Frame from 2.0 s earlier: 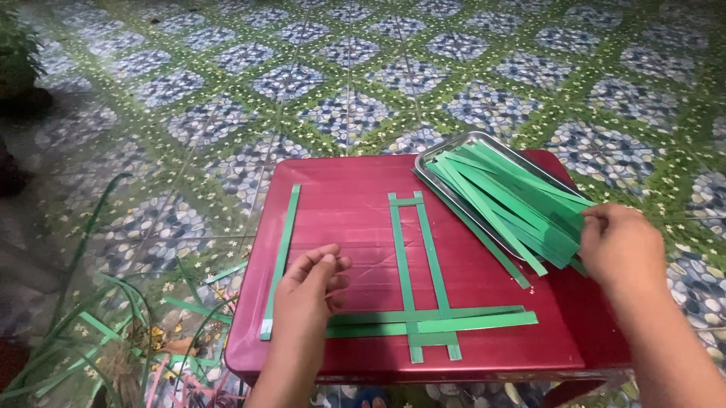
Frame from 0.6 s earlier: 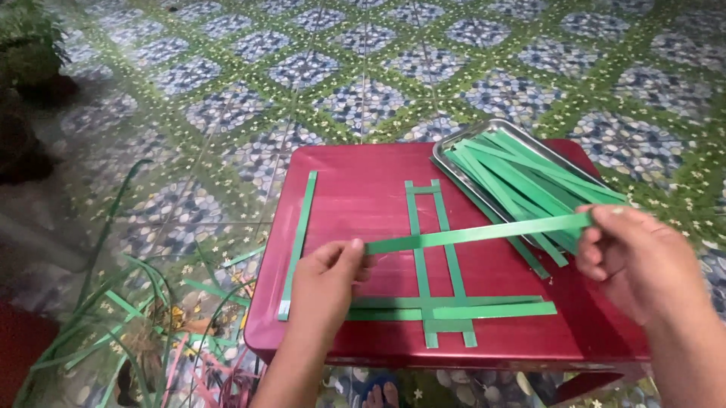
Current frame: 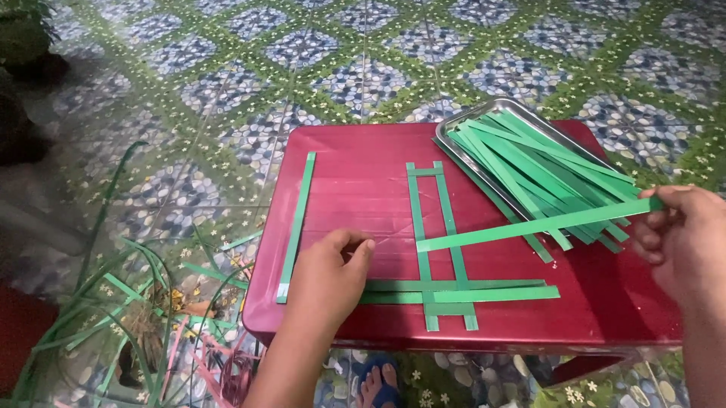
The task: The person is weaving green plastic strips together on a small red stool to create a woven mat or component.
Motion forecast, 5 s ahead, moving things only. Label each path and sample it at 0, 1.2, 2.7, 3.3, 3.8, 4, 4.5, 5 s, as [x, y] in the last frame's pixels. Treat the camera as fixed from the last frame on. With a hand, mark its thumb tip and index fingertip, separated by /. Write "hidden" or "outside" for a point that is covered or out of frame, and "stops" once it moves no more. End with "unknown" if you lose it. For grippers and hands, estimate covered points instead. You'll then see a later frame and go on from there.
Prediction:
green plastic strip: [539, 224] [485, 264] [443, 277] [443, 275] [451, 275] stops
green plastic strip: hidden hidden hidden hidden hidden hidden [554, 176] [515, 175]
left hand: [368, 243]/[369, 243] [353, 265]/[344, 248] [346, 275]/[345, 254] [348, 275]/[346, 254] [386, 253]/[384, 243] [390, 255]/[389, 251] [388, 256]/[387, 251] [380, 237]/[382, 230]
right hand: [662, 194]/[647, 196] [579, 229]/[597, 266] [520, 266]/[556, 275] [520, 261]/[569, 304] [587, 221]/[604, 215] [590, 220]/[601, 216] [610, 202]/[624, 220] [630, 189]/[624, 196]

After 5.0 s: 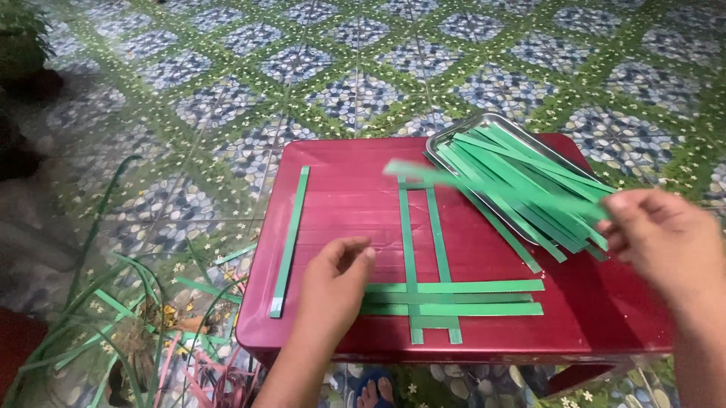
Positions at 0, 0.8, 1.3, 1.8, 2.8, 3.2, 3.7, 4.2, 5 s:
green plastic strip: [499, 190] [430, 242] [429, 239] [494, 173] [462, 208] stops
green plastic strip: hidden hidden hidden hidden hidden hidden hidden [497, 205] [384, 246]
left hand: [370, 252]/[372, 245] [313, 227]/[322, 234] [314, 227]/[314, 224] [328, 231]/[323, 218] [326, 233]/[331, 224] [334, 237]/[340, 228] [335, 238]/[342, 229] [382, 250]/[382, 235] [361, 243]/[366, 237]
right hand: [609, 202]/[604, 209] [544, 248]/[531, 237] [537, 249]/[521, 241] [577, 215]/[573, 202] [542, 234]/[539, 229] [566, 225]/[586, 216] [570, 228]/[573, 231] [518, 245]/[519, 240] [488, 260]/[487, 257]

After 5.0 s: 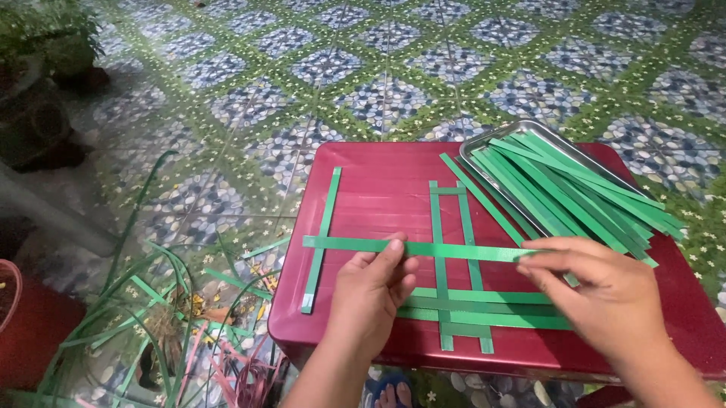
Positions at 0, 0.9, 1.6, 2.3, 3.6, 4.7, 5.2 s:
green plastic strip: [420, 248] [483, 236] [508, 250] [502, 254] [423, 279] [462, 287] [463, 285]
left hand: [398, 244]/[401, 238] [365, 230]/[362, 230] [395, 253]/[398, 263] [397, 257]/[398, 255] [344, 261]/[337, 269] [391, 284]/[363, 275] [393, 286]/[365, 272]
right hand: [527, 268]/[526, 265] [591, 238]/[593, 226] [607, 235]/[603, 227] [599, 241]/[599, 236] [507, 293]/[502, 270] [495, 304]/[495, 295] [495, 305]/[495, 294]

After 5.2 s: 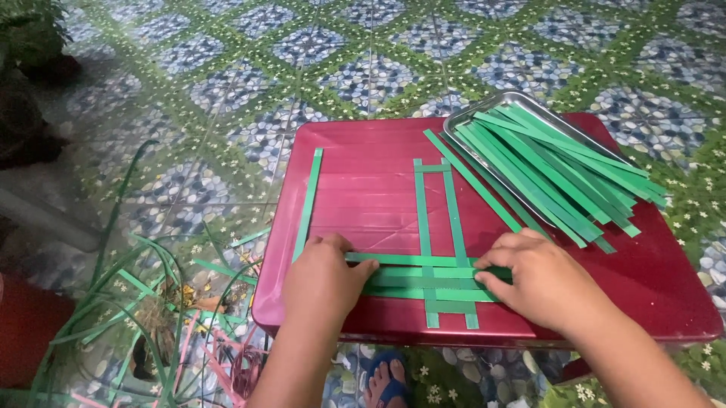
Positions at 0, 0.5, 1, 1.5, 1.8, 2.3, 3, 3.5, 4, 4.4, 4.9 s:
green strip with pale tip: [305, 220] [305, 220] [305, 220] [304, 221] [312, 223] [329, 245] [318, 233] [316, 238] [324, 267] [325, 259] [325, 236]
left hand: [376, 265]/[347, 253] [380, 276]/[354, 254] [379, 267]/[348, 245] [298, 269]/[288, 264] [300, 272]/[305, 282] [311, 297]/[318, 280] [312, 285]/[311, 262] [314, 295]/[309, 269] [324, 330]/[328, 301] [326, 314]/[328, 291] [322, 292]/[312, 264]
right hand: [479, 279]/[479, 269] [479, 278]/[478, 270] [479, 278]/[479, 270] [445, 291]/[440, 269] [420, 301]/[415, 283] [381, 285]/[381, 270] [414, 274]/[416, 257] [430, 356]/[415, 270] [430, 337]/[421, 287] [436, 335]/[423, 289] [440, 334]/[434, 295]

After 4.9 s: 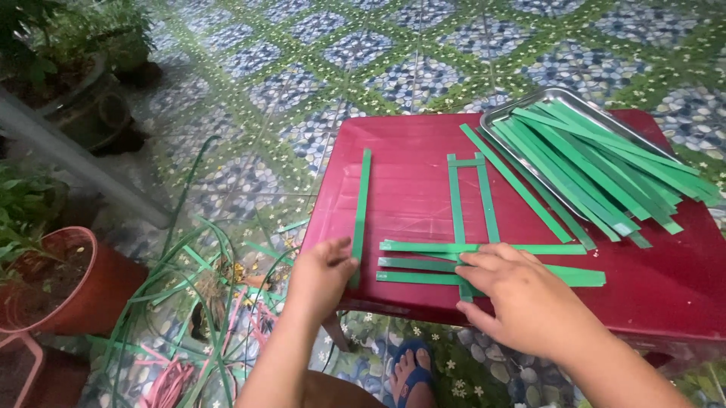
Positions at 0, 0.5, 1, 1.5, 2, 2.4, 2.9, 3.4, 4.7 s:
green plastic strip: [441, 258] [441, 258] [486, 258] [479, 252] [480, 248] [480, 248] [479, 249] [476, 254] [472, 250]
green strip with pale tip: [361, 215] [371, 197] stops
metal tray of green strips: [583, 158] [583, 158] [583, 158] [583, 158] [583, 158] [580, 146] [574, 139] stops
left hand: [355, 262]/[347, 238] [404, 242]/[402, 220] [420, 251]/[423, 239] [481, 306]/[463, 232] [465, 300]/[461, 237] [464, 300]/[460, 235] [457, 276]/[454, 236] [448, 286]/[443, 250] [415, 252]/[412, 232]
right hand: [460, 307]/[458, 273] [518, 263]/[512, 247] [522, 260]/[517, 245] [517, 263]/[514, 246] [563, 223]/[579, 220] [579, 213]/[592, 231] [532, 251]/[536, 244] [535, 263]/[540, 256] [534, 242]/[532, 233]

